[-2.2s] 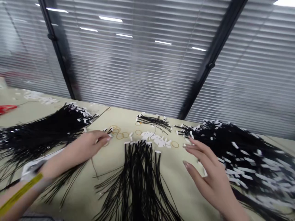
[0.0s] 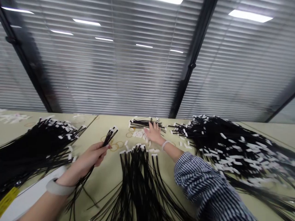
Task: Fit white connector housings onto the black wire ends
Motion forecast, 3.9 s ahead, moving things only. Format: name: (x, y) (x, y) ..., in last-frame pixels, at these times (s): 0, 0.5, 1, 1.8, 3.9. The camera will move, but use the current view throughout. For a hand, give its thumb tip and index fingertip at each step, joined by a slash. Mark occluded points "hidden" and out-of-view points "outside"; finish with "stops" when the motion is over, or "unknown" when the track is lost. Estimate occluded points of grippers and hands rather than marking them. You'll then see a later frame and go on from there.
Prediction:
small bunch of black wires with white connectors: (94, 163) (91, 170) (117, 181) hidden hidden
left hand: (111, 147)/(109, 150) (113, 148)/(110, 151) (133, 177)/(136, 181) unknown
right hand: (144, 134)/(148, 126) (146, 132)/(148, 124) (149, 195)/(153, 166) (149, 180)/(151, 157) (168, 148)/(169, 141)

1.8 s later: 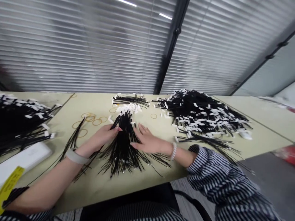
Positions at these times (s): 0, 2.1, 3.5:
right hand: (131, 142)/(134, 126) (149, 116)/(150, 111) (142, 136)/(138, 132)

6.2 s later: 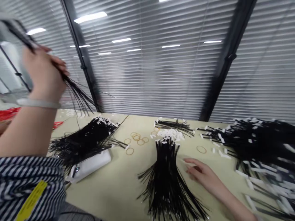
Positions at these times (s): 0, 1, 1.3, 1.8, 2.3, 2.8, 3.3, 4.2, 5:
bunch of black wires with white connectors: (53, 64) (155, 113) (151, 116) (156, 129) (189, 186) (242, 198) hidden hidden hidden
left hand: (46, 52)/(61, 52) (123, 127)/(125, 111) (112, 135)/(111, 140) (112, 141)/(115, 131) (182, 149)/(180, 159) (152, 135)/(149, 142) (149, 139)/(146, 136) (75, 150)/(71, 149) (67, 177)/(82, 171)
right hand: (188, 165)/(184, 161) (148, 106)/(143, 113) (142, 111)/(139, 116) (151, 116)/(147, 124) (184, 165)/(170, 182) (231, 156)/(212, 159) (182, 156)/(179, 150) (172, 180)/(170, 180) (111, 147)/(110, 141)

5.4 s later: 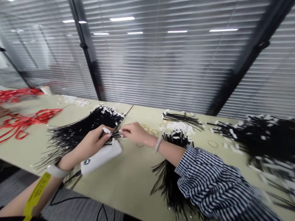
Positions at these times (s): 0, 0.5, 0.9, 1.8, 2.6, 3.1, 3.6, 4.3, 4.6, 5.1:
thick bunch of black wires with white connectors: (94, 142) (101, 138) (95, 144) (88, 141) hidden hidden (90, 59) (176, 131) (238, 139) (215, 186)
black wire harness with white connector: (113, 135) (123, 133) (123, 132) (124, 127) (131, 109) (143, 114) (149, 115) hidden hidden hidden
left hand: (111, 135)/(112, 133) (119, 130)/(115, 133) (111, 144)/(109, 142) (104, 133)/(103, 133) unknown
right hand: (120, 133)/(121, 135) (132, 139)/(133, 135) (132, 131)/(133, 127) (138, 121)/(138, 121) (149, 109)/(150, 107) (160, 100)/(163, 98) (166, 72)/(171, 65) (166, 148)/(157, 142) (228, 116)/(228, 131) (208, 155)/(203, 157)

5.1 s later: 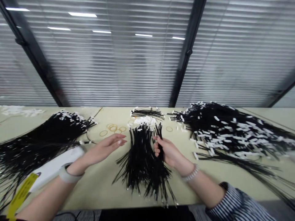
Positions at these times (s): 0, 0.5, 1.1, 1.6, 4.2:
left hand: (122, 140)/(126, 137) (140, 138)/(136, 140) (142, 130)/(139, 134) (84, 143)/(83, 141) (34, 27)/(43, 36)
right hand: (156, 135)/(153, 138) (156, 137)/(159, 128) (150, 152)/(150, 136) (150, 150)/(150, 137) (147, 137)/(146, 125)

